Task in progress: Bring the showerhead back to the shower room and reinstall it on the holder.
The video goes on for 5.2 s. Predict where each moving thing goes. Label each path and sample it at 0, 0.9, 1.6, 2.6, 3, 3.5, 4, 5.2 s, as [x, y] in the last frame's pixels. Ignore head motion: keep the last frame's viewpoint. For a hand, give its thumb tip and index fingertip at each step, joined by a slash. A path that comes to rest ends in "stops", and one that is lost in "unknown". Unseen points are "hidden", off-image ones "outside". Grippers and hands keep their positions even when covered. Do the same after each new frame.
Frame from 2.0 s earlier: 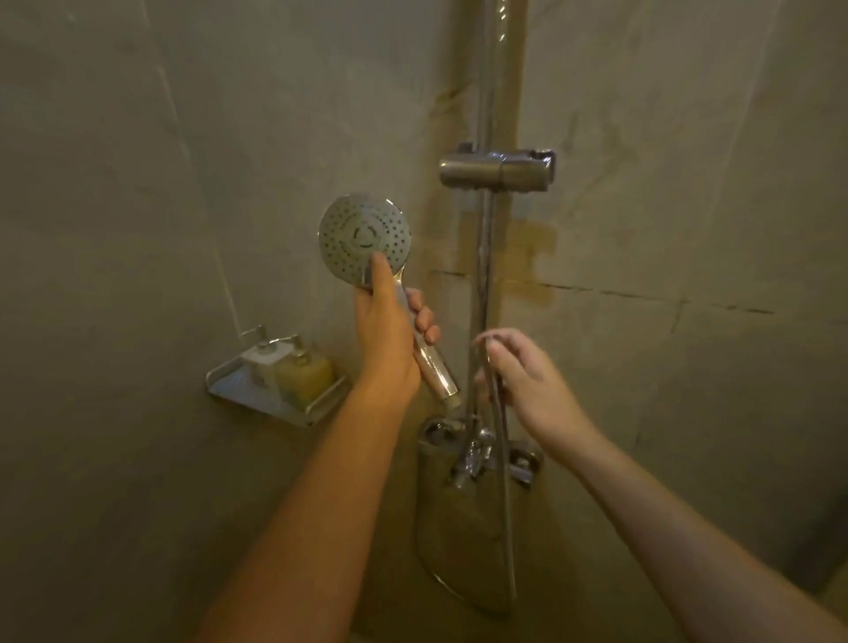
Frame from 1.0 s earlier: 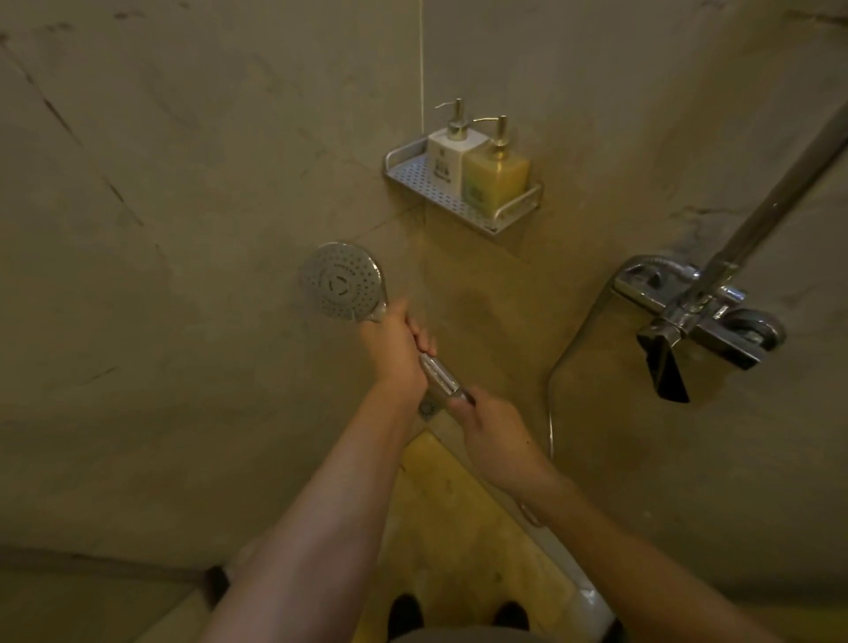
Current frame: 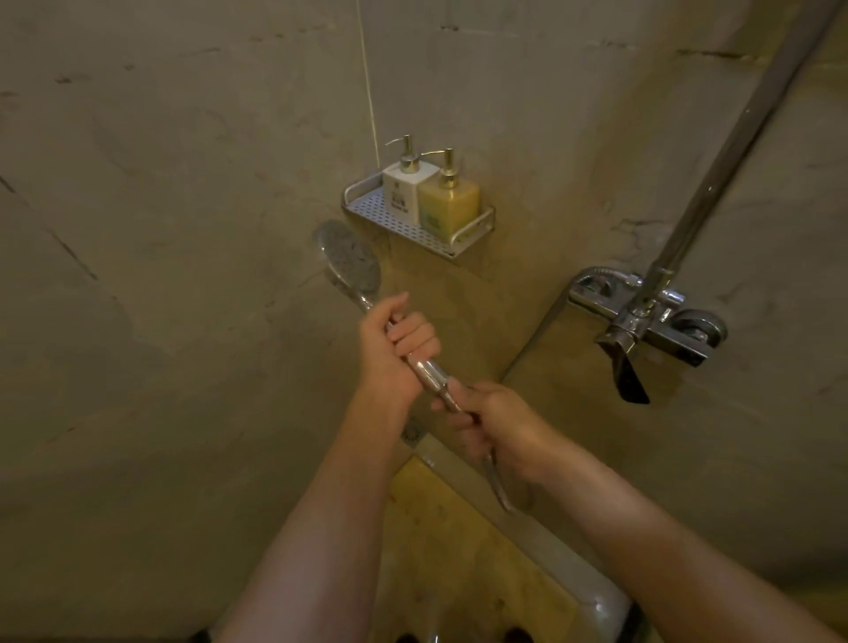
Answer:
chrome handheld showerhead: [358, 278] [375, 292] [369, 257] [338, 335] [371, 310] [398, 283] [372, 308] [406, 268]
flexible metal shower hose: [506, 502] [540, 483] [502, 552] [538, 379] [522, 527] [504, 550] [545, 334] [512, 534]
left hand: [417, 297]/[395, 323] [426, 297]/[416, 325] [421, 270]/[403, 299] [417, 332]/[412, 349] [428, 309]/[424, 336] [436, 295]/[445, 311] [442, 299]/[439, 311] [420, 283]/[479, 276]
right hand: [446, 380]/[440, 404] [467, 386]/[466, 410] [448, 365]/[444, 394] [454, 407]/[467, 404] [466, 385]/[465, 411] [458, 384]/[459, 410] [481, 385]/[494, 378] [468, 386]/[469, 412]

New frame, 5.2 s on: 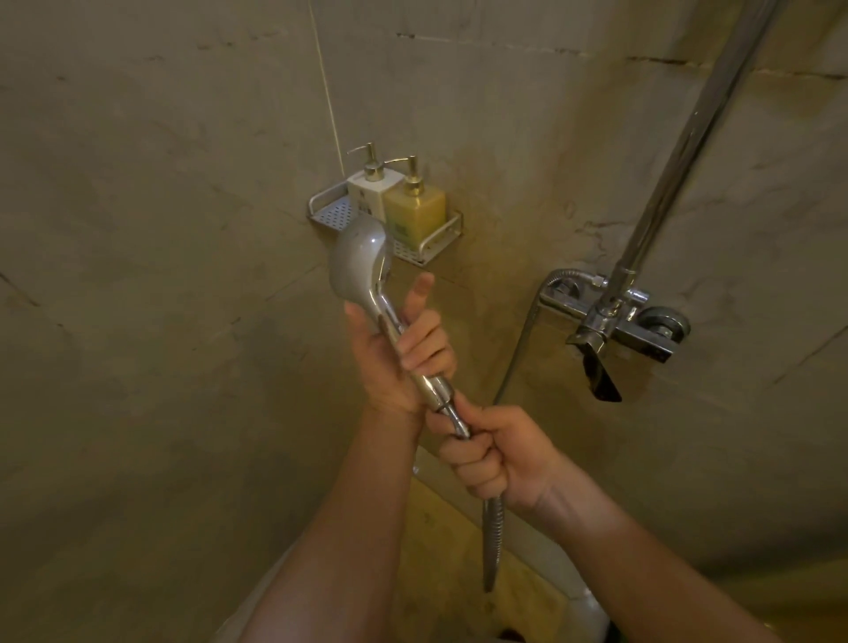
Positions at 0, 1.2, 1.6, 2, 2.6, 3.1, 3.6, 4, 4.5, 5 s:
chrome handheld showerhead: [371, 281] [374, 313] [366, 254] [405, 246] [376, 292] [419, 259] [460, 255] [433, 292] [362, 314] [322, 362]
flexible metal shower hose: [492, 550] [500, 553] [505, 543] [509, 533] [478, 574] [479, 553] [530, 565] [459, 581] [442, 529] [454, 544]
chrome faucet lever: [599, 375] [599, 375] [599, 375] [599, 375] [599, 375] [599, 375] [599, 375] [596, 366] [590, 358] [586, 352]
left hand: [386, 297]/[447, 286] [425, 312]/[413, 349] [383, 279]/[409, 315] [457, 258]/[452, 278] [446, 318]/[428, 338] [487, 301]/[464, 336] [488, 278]/[497, 336] [431, 309]/[454, 343] [377, 336]/[376, 358] [349, 383]/[353, 383]

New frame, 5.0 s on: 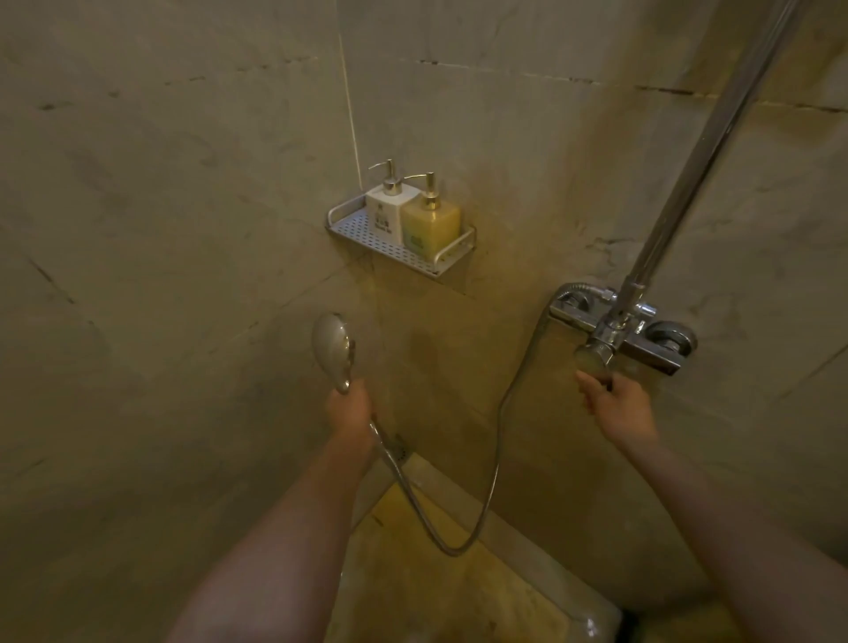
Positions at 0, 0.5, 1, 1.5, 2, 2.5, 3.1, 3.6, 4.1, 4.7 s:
chrome handheld showerhead: [338, 366] [329, 366] [309, 378] [306, 379] [304, 381] [286, 384] [286, 384] [305, 371] [341, 354] [602, 212]
flexible metal shower hose: [462, 549] [440, 522] [449, 531] [435, 522] [440, 526] [432, 517] [438, 522] [443, 521] [439, 522] [530, 500]
left hand: [363, 388]/[367, 387] [352, 392]/[356, 391] [334, 398]/[336, 405] [328, 402]/[331, 408] [327, 397]/[330, 404] [327, 388]/[310, 399] [329, 392]/[304, 403] [343, 384]/[329, 400] [366, 382]/[356, 384] [608, 272]/[577, 261]
right hand: [579, 371]/[579, 387] [575, 368]/[573, 390] [576, 368]/[574, 392] [576, 369]/[576, 393] [577, 369]/[576, 392] [575, 370]/[575, 393] [577, 369]/[576, 391] [580, 375]/[585, 400] [581, 395]/[592, 391] [563, 337]/[574, 311]

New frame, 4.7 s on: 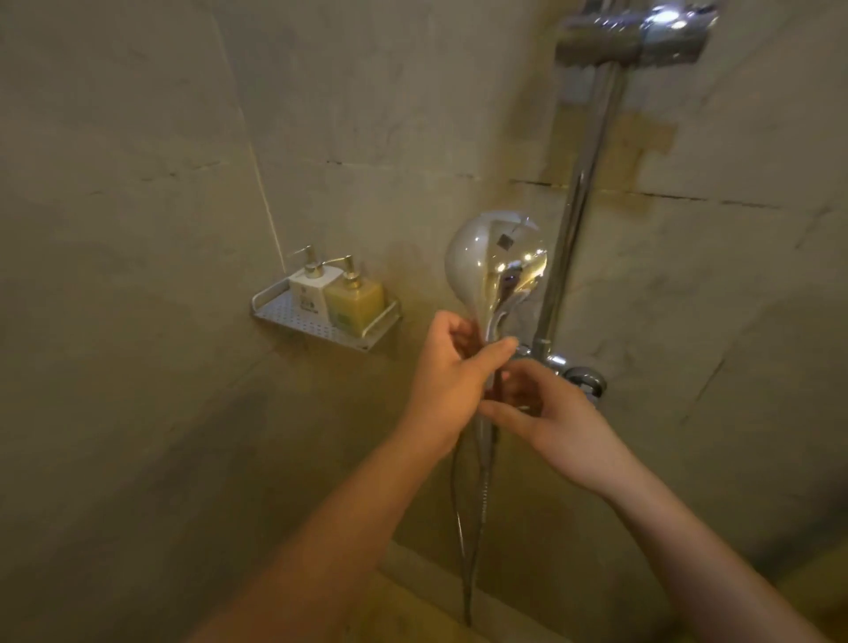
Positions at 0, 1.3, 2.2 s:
chrome handheld showerhead: [493, 292] outside outside
flexible metal shower hose: [470, 583] [676, 297] [631, 290]
left hand: [507, 343]/[480, 336] [624, 145]/outside [620, 149]/[651, 4]
right hand: [479, 407]/[487, 380] outside outside

